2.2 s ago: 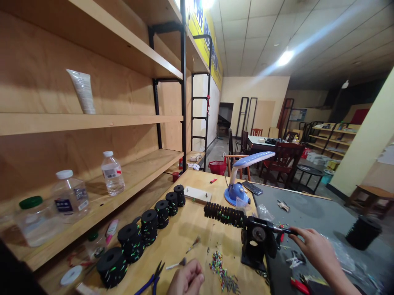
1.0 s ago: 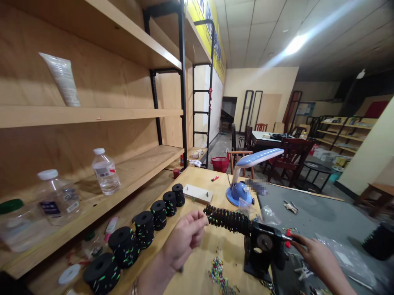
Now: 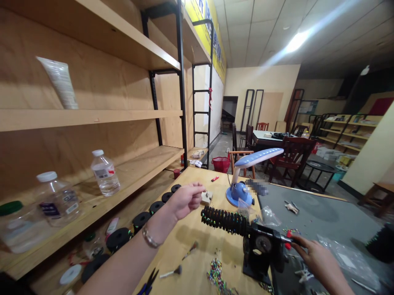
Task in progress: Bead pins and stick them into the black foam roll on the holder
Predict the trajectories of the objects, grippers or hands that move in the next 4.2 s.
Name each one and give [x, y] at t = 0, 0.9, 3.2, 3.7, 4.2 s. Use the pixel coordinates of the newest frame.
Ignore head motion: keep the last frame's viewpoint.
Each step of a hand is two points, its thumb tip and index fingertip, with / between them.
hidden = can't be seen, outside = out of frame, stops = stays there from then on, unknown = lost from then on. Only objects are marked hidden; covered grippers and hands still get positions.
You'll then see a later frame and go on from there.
black winder crank handle: [293, 242] [293, 241] hidden hidden [299, 285]
left hand: [208, 187]/[198, 190] [211, 249]/[207, 259] [212, 227]/[212, 237] stops

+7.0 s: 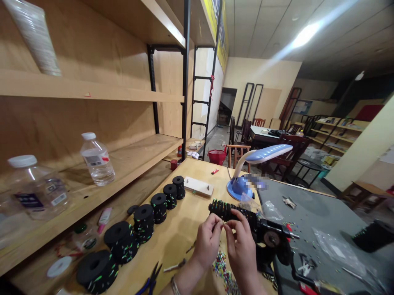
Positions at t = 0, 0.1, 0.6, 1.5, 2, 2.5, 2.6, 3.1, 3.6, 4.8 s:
small beaded pin: [223, 223] [223, 221] [223, 220] [222, 218] [222, 217] [227, 215] [226, 217] [221, 216] [220, 217] hidden
left hand: [222, 219]/[224, 229] [222, 219]/[223, 229] [222, 218]/[223, 229] [221, 218]/[223, 227] [221, 217]/[221, 226] [226, 222]/[226, 231] [224, 222]/[225, 231] [217, 217]/[219, 225] [218, 220]/[221, 229] [212, 229]/[212, 239]
right hand: [230, 225]/[226, 227] [229, 222]/[225, 224] [228, 219]/[225, 221] [226, 217]/[224, 220] [226, 215]/[224, 217] [233, 216]/[229, 212] [231, 217]/[229, 213] [226, 216]/[227, 208] [228, 214]/[227, 208] [243, 222]/[239, 213]

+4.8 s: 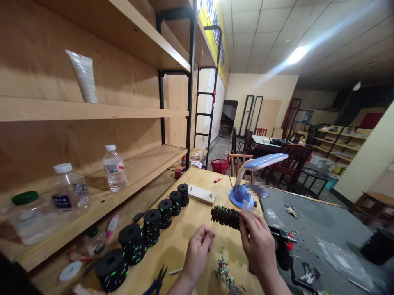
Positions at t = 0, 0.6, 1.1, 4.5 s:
left hand: [214, 231]/[213, 241] [205, 248]/[204, 259] [202, 247]/[200, 259] outside
right hand: [241, 223]/[238, 216] [236, 232]/[232, 223] [236, 234]/[232, 226] outside

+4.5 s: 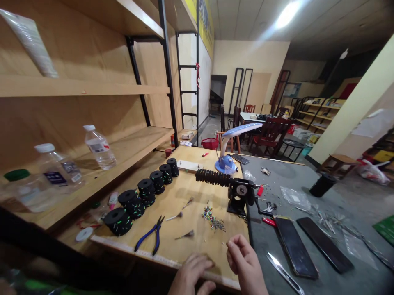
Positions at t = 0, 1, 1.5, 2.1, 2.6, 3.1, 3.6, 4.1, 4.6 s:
pin bundle with orange end: [188, 202] [188, 202] [191, 201] [192, 246] [200, 267] [203, 266] [204, 266] [201, 268] [201, 268]
left hand: [215, 281]/[217, 272] [184, 214]/[185, 217] [191, 203]/[192, 200] [199, 245]/[194, 248] [211, 266]/[200, 276] [211, 266]/[203, 276] [212, 269]/[207, 273] [209, 265]/[205, 271] [208, 267]/[203, 272]
right hand: [229, 240]/[230, 250] [225, 252]/[224, 263] unknown

